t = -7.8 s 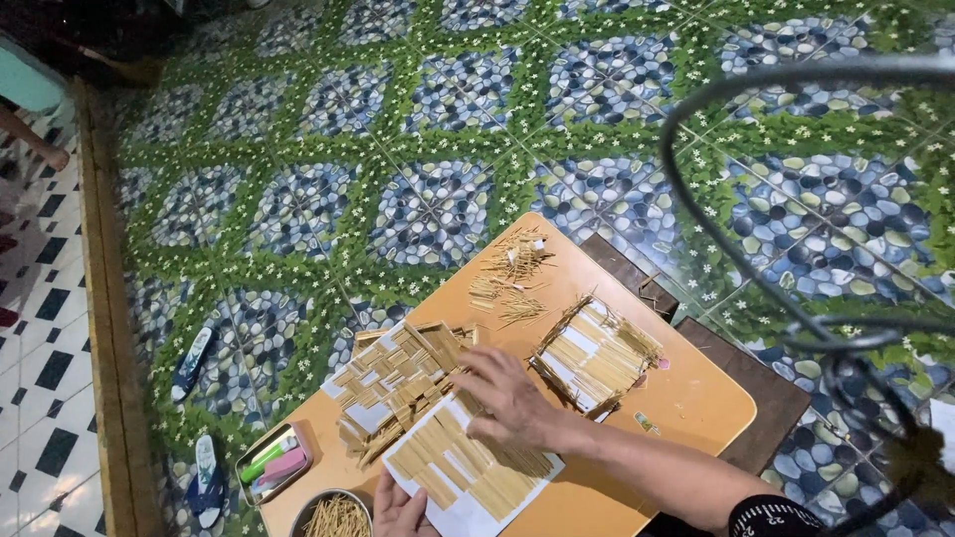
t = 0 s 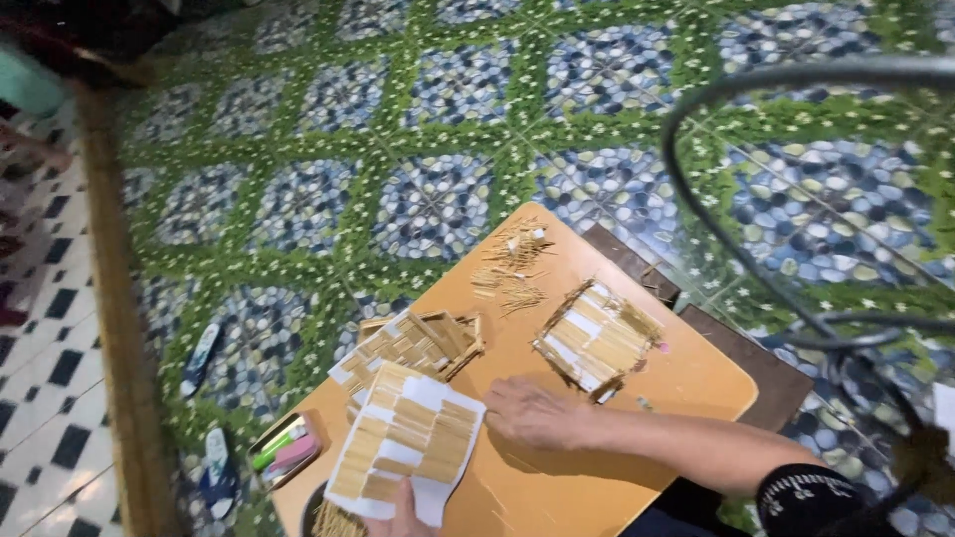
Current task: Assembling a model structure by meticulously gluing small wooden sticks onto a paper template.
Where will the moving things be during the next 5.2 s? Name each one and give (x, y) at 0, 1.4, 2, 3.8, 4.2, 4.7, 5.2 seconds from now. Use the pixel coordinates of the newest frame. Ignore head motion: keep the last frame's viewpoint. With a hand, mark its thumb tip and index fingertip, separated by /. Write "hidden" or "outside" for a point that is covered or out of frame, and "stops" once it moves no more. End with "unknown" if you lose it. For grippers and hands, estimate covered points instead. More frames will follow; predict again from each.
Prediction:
white paper template with glued sticks: (406, 445) (424, 414) stops
small bunch of thin wooden sticks: hidden (510, 473) (510, 473) hidden (478, 504) (484, 499) (489, 494)
left hand: (405, 478)/(352, 479) (495, 516)/(480, 485) (564, 516)/(531, 468) (480, 517)/(481, 506) (482, 510)/(499, 508) unknown
right hand: (488, 415)/(500, 424) (592, 449)/(560, 435) (573, 455)/(548, 441) (487, 473)/(490, 474) (491, 497)/(501, 501) (529, 484)/(532, 480) (520, 464)/(533, 473)

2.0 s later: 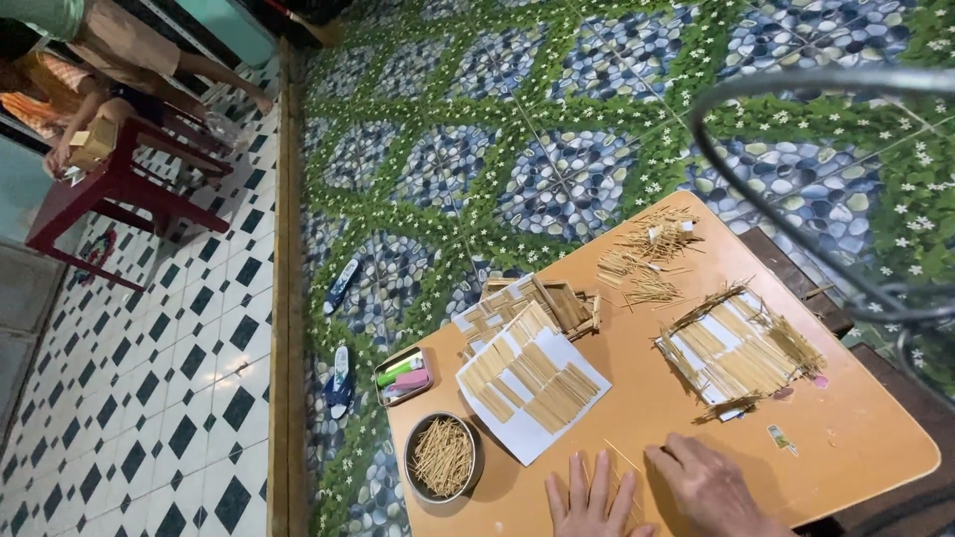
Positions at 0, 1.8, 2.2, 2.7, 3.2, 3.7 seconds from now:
small bunch of thin wooden sticks: (619, 459) hidden (573, 482) (579, 479) (585, 477) (592, 474)
left hand: (658, 526)/(631, 467) (563, 497)/(566, 487) (568, 490)/(586, 495) unknown
right hand: (675, 471)/(650, 448) (583, 458)/(585, 460) (585, 480)/(593, 488) (624, 482)/(629, 479) (620, 460)/(632, 473) (603, 476)/(613, 481)

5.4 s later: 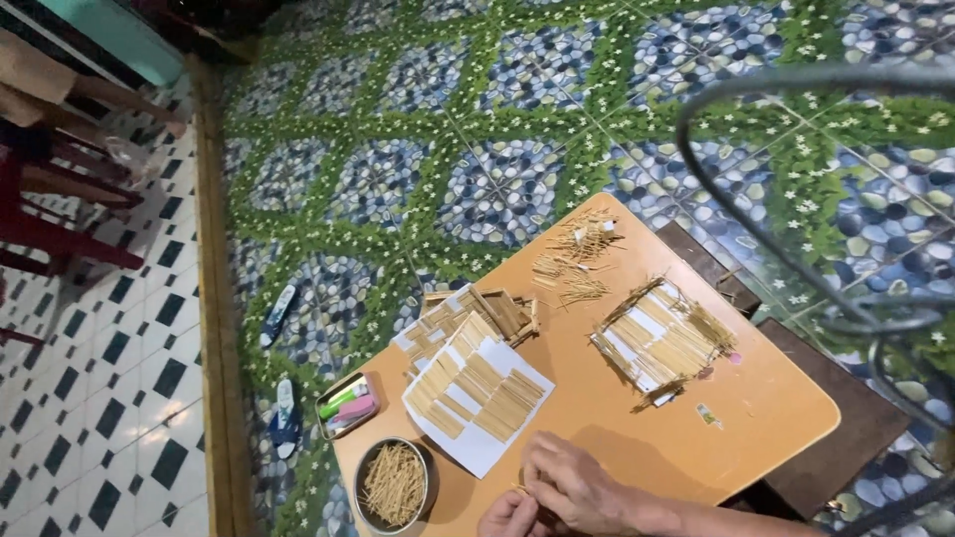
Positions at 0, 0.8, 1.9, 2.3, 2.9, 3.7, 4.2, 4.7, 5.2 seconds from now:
small bunch of thin wooden sticks: (524, 491) hidden (535, 487) (551, 501) (529, 474) hidden hidden hidden hidden
left hand: (530, 500)/(534, 507) (487, 513)/(497, 514) (537, 487)/(544, 490) (539, 483)/(550, 469) (525, 472)/(529, 469) (367, 482)/(363, 479) (363, 487)/(356, 479) (371, 490)/(364, 480) (394, 501)/(382, 494)
right hand: (528, 480)/(543, 490) (533, 504)/(536, 497) (535, 474)/(513, 470) (536, 473)/(524, 480) (539, 475)/(552, 488) (534, 489)/(535, 494) (536, 482)/(539, 484) stops

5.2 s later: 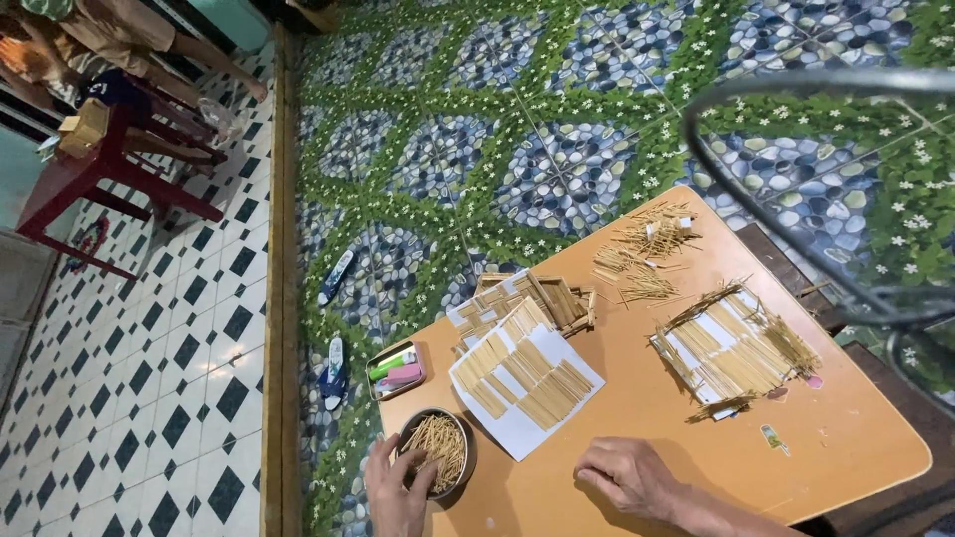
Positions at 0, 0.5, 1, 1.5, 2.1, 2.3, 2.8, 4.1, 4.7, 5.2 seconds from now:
left hand: (436, 466)/(425, 458) (433, 453)/(420, 444) (422, 446)/(419, 441) (428, 457)/(424, 444) (460, 469)/(467, 463) (447, 456)/(446, 449) (421, 453)/(417, 437) (407, 458)/(403, 449) (445, 455)/(435, 436) (451, 462)/(446, 448)

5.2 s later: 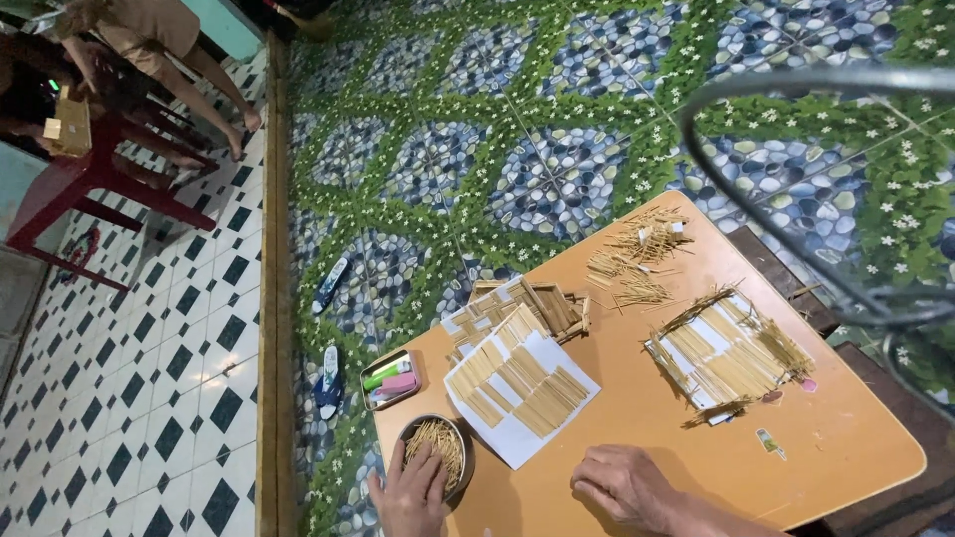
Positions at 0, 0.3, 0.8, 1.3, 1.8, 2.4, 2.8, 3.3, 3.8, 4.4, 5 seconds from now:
white paper template with glued sticks: (521, 386) (521, 386) (521, 386) (521, 386) (521, 392) (560, 432) (559, 439) (568, 450) (573, 445) stops
left hand: (445, 473)/(440, 459) (442, 474)/(436, 455) (441, 481)/(436, 462) (472, 484)/(473, 490) (525, 472)/(470, 444) (519, 463)/(501, 438) (512, 476)/(496, 450) (522, 476)/(505, 447) (532, 471)/(509, 438) (537, 473)/(513, 437) (541, 475)/(532, 448)
right hand: (574, 481)/(579, 486) (574, 482)/(578, 485) (574, 482)/(579, 487) (580, 432)/(579, 433) (583, 379)/(569, 353) (623, 415)/(601, 399) (638, 438)/(616, 404) (560, 437)/(556, 421) (531, 477)/(525, 437) (533, 480)/(526, 444) (531, 478)/(527, 446)

